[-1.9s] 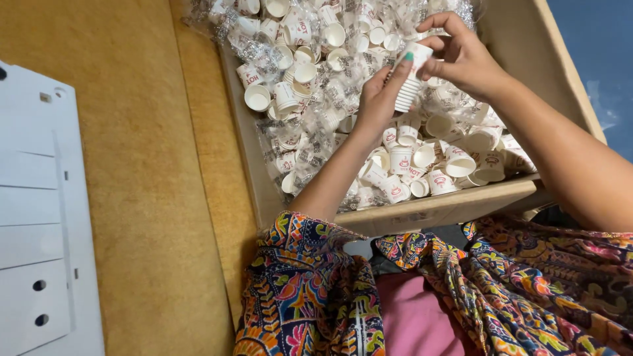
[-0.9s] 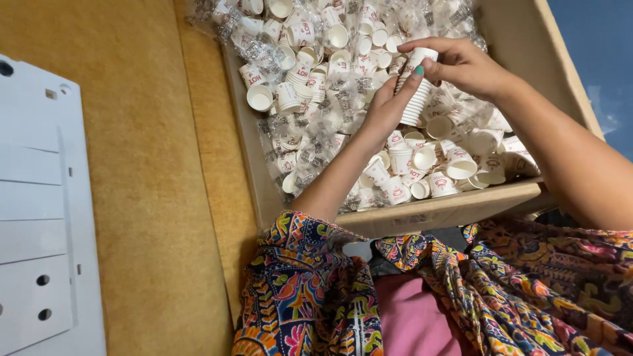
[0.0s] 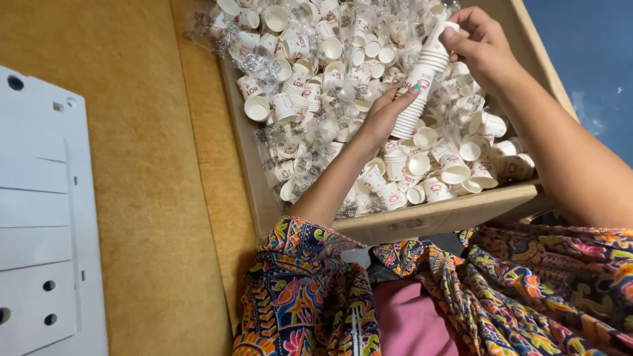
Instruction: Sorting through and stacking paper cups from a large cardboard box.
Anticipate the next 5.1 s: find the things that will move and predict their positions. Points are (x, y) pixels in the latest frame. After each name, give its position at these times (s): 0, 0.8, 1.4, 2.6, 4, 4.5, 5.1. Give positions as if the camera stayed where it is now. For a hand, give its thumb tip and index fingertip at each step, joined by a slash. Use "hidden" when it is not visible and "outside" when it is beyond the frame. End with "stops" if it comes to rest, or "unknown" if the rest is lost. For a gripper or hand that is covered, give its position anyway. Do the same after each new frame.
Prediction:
tall stack of white paper cups: (413, 99) (389, 95) (401, 112) (407, 98) (399, 105) stops
short stack of white paper cups: (439, 44) (386, 68) (406, 92) hidden hidden hidden hidden
white paper cup with red print: hidden hidden hidden hidden (452, 34) (413, 73) (413, 72)
left hand: (414, 89)/(418, 96) (389, 79)/(393, 76) (410, 92)/(407, 87) (404, 81)/(404, 70) (401, 114)/(394, 93) (407, 90)/(407, 94) (399, 82)/(402, 79)
right hand: (448, 35)/(451, 31) (422, 139)/(420, 130) (440, 57)/(440, 57) (459, 109)/(445, 86) (449, 55)/(447, 9) (431, 82)/(397, 43) (427, 62)/(438, 61)

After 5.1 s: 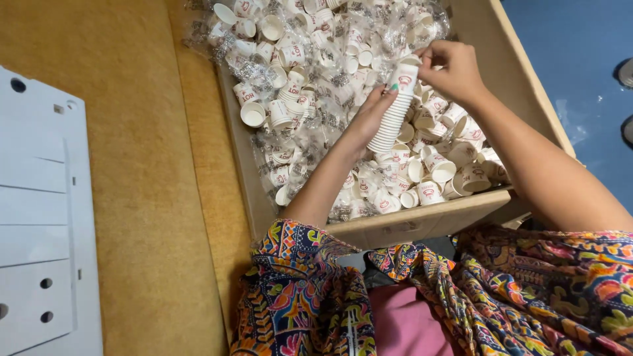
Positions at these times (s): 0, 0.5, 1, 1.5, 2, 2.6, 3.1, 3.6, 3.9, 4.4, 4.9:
tall stack of white paper cups: (394, 111) (401, 107) (392, 94) (399, 95) (401, 93) (399, 104) (412, 76) (578, 76) outside outside outside
white paper cup with red print: (410, 62) (412, 75) (395, 59) (404, 59) (407, 56) hidden hidden hidden hidden hidden hidden
white paper cup with red print: hidden hidden hidden hidden hidden (411, 55) (427, 37) hidden hidden hidden hidden
left hand: (390, 89)/(392, 86) (401, 91)/(392, 73) (386, 82)/(384, 65) (394, 84)/(392, 68) (395, 82)/(392, 65) (398, 91)/(395, 80) (372, 82)/(376, 74) (358, 75)/(389, 64) (394, 93)/(384, 81) (380, 124)/(382, 97) (411, 117)/(413, 94)
right hand: (417, 70)/(427, 69) (448, 68)/(435, 67) (404, 126)/(395, 101) (406, 124)/(397, 98) (399, 113)/(392, 90) (406, 79)/(419, 43) (396, 115)/(454, 9) (574, 92)/(624, 39) outside (618, 179)/outside outside

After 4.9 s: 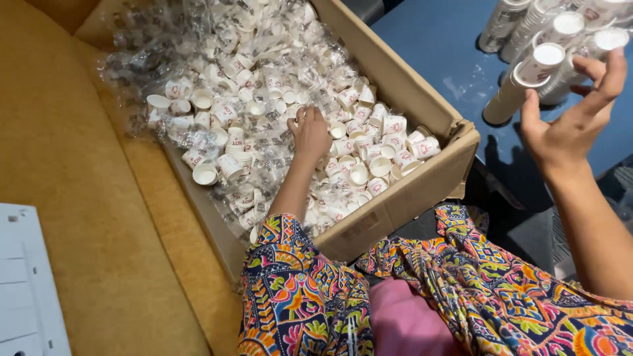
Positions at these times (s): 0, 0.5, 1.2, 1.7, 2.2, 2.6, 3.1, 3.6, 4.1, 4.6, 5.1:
tall stack of white paper cups: (521, 84) (521, 84) (521, 84) (521, 84) (521, 84) (521, 84) (521, 84) (521, 84) (499, 110) (485, 139) (564, 81)
clear plastic sleeve: hidden (418, 84) (557, 138) (605, 17) (528, 15) (535, 22) (524, 55) (502, 84) (488, 110) (474, 137) (544, 82)
left hand: (323, 128)/(318, 110) (377, 114)/(405, 93) (510, 79)/(517, 72) (526, 56)/(512, 44) (523, 67)/(512, 48) (494, 80)/(502, 63) (483, 86)/(489, 77) (472, 111)/(470, 100) (509, 98)/(525, 78) (527, 108)/(560, 82) (528, 93)/(544, 53)
right hand: (536, 102)/(616, 62) (502, 101)/(494, 76) (593, 83)/(601, 71) (598, 43)/(608, 37) (584, 40)/(604, 30) (564, 54)/(580, 54) (536, 85)/(542, 87) (515, 105)/(516, 106) (555, 88)/(544, 90) (566, 102)/(539, 105) (583, 55)/(609, 56)

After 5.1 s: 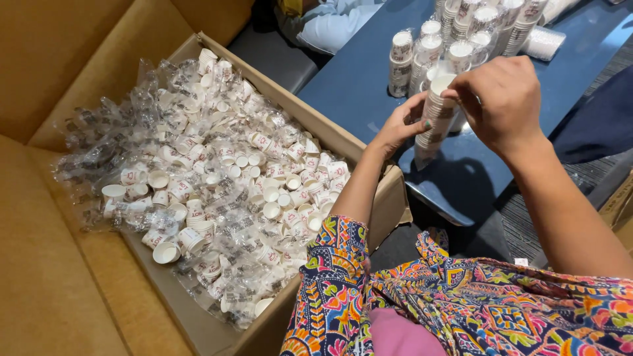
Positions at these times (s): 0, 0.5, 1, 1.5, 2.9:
tall stack of white paper cups: (434, 117) (430, 123) (426, 123) (418, 130) (444, 129)
clear plastic sleeve: (434, 117) (432, 121) (428, 124) (419, 131) (445, 129)
left hand: (431, 125)/(436, 92) (443, 139)/(442, 101) (438, 130)/(440, 100) (433, 117)/(422, 83) (453, 133)/(442, 113)
right hand: (440, 96)/(458, 93) (477, 62)/(486, 67) (422, 118)/(435, 124) (400, 109)/(418, 110) (461, 113)/(465, 96)

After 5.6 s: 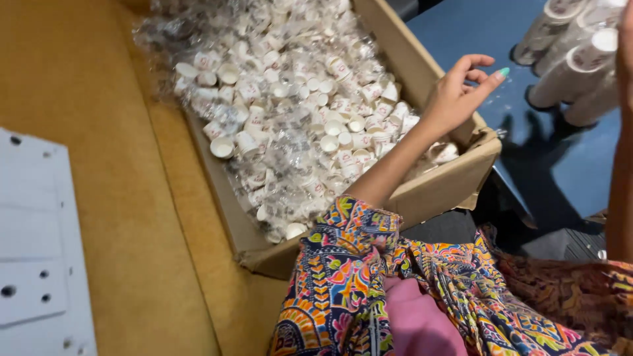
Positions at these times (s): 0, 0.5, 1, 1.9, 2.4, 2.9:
white paper cup with red print: hidden hidden hidden (362, 107) (338, 103) (331, 95)
white paper cup with red print: hidden hidden hidden hidden (347, 68) (333, 89)
left hand: (497, 77)/(486, 63) (341, 106)/(335, 103) (344, 107)/(327, 98) (325, 107)/(316, 105) (333, 102)/(330, 104) (322, 94)/(321, 94)

